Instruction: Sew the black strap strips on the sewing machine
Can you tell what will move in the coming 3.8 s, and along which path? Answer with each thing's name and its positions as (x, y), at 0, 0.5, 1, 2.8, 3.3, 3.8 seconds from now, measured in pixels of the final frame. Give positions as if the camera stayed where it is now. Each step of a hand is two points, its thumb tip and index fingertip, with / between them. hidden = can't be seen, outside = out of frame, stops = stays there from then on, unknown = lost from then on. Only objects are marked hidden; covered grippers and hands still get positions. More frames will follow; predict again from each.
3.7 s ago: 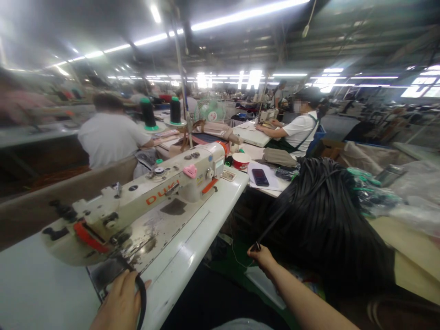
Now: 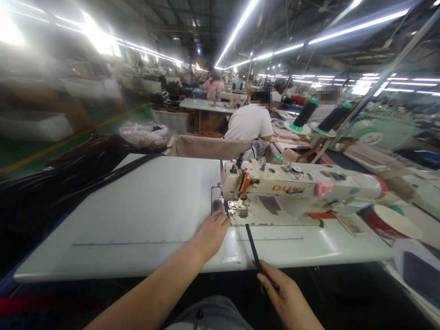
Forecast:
left hand: (223, 224)/(230, 221) (225, 217)/(228, 213) (220, 215)/(225, 212) (224, 243)/(226, 248) unknown
right hand: (259, 273)/(252, 260) (254, 268)/(246, 260) (250, 266)/(245, 265) (261, 248)/(256, 252) (262, 228)/(258, 220) (263, 226)/(260, 221)

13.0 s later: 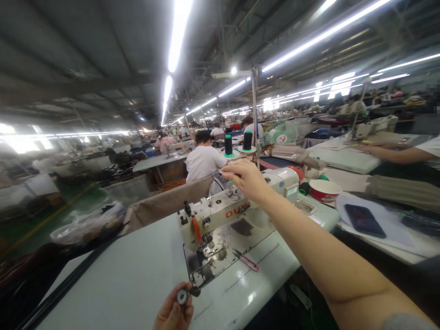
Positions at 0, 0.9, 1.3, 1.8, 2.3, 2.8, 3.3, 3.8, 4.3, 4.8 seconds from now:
metal bobbin case: (183, 297) (196, 306) (204, 310) outside outside outside outside outside outside (212, 305)
empty metal bobbin: (182, 296) hidden hidden hidden hidden (229, 276) (243, 186) (231, 191) hidden hidden
bobbin wound with black thread: (221, 172) (211, 309) (209, 307) outside outside outside outside outside outside (212, 304)
right hand: (222, 174)/(221, 174) (213, 305)/(211, 321) (211, 300)/(209, 321) (211, 305)/(218, 314) (223, 297)/(215, 301) (223, 285)/(229, 274) (244, 190)/(239, 187) (238, 192)/(228, 190) (260, 199)/(258, 205) (247, 189)/(246, 191)

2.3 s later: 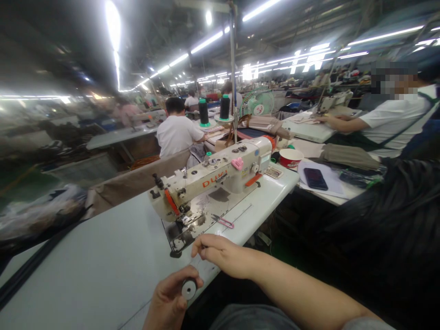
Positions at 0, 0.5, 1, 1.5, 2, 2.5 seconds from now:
metal bobbin case: (189, 288) (193, 291) (197, 294) (200, 291) (199, 286) (193, 260)
empty metal bobbin: hidden (208, 236) (220, 155) (209, 160) hidden hidden
bobbin wound with black thread: (189, 289) (193, 292) (197, 294) (200, 291) (199, 286) (193, 259)
left hand: (183, 299)/(193, 277) (162, 327)/(189, 315) (190, 300)/(208, 293) (194, 293)/(210, 288) (193, 287)/(209, 282) (190, 261)/(200, 255)
right hand: (202, 253)/(195, 258) (203, 244)/(208, 234) (221, 158)/(216, 155) (216, 161)/(205, 160) (237, 166)/(235, 172) (224, 157)/(224, 159)

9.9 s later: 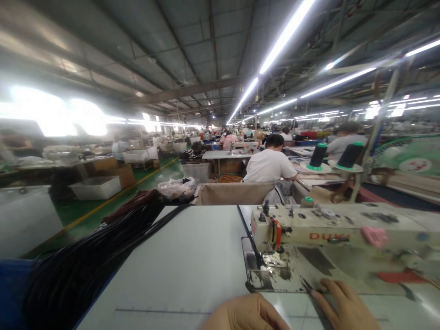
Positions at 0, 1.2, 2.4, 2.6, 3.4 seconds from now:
pink thread snips: (311, 290) (330, 223) (282, 321) (282, 320) outside
metal bobbin case: hidden outside (255, 267) (253, 264) (244, 263)
bobbin wound with black thread: hidden outside (255, 265) (253, 262) (244, 262)
left hand: outside outside (253, 266)/(257, 262) (252, 264)/(256, 261) (243, 262)/(245, 259)
right hand: (319, 288)/(316, 284) (338, 228)/(345, 236) (285, 318)/outside (287, 317)/outside (293, 325)/outside

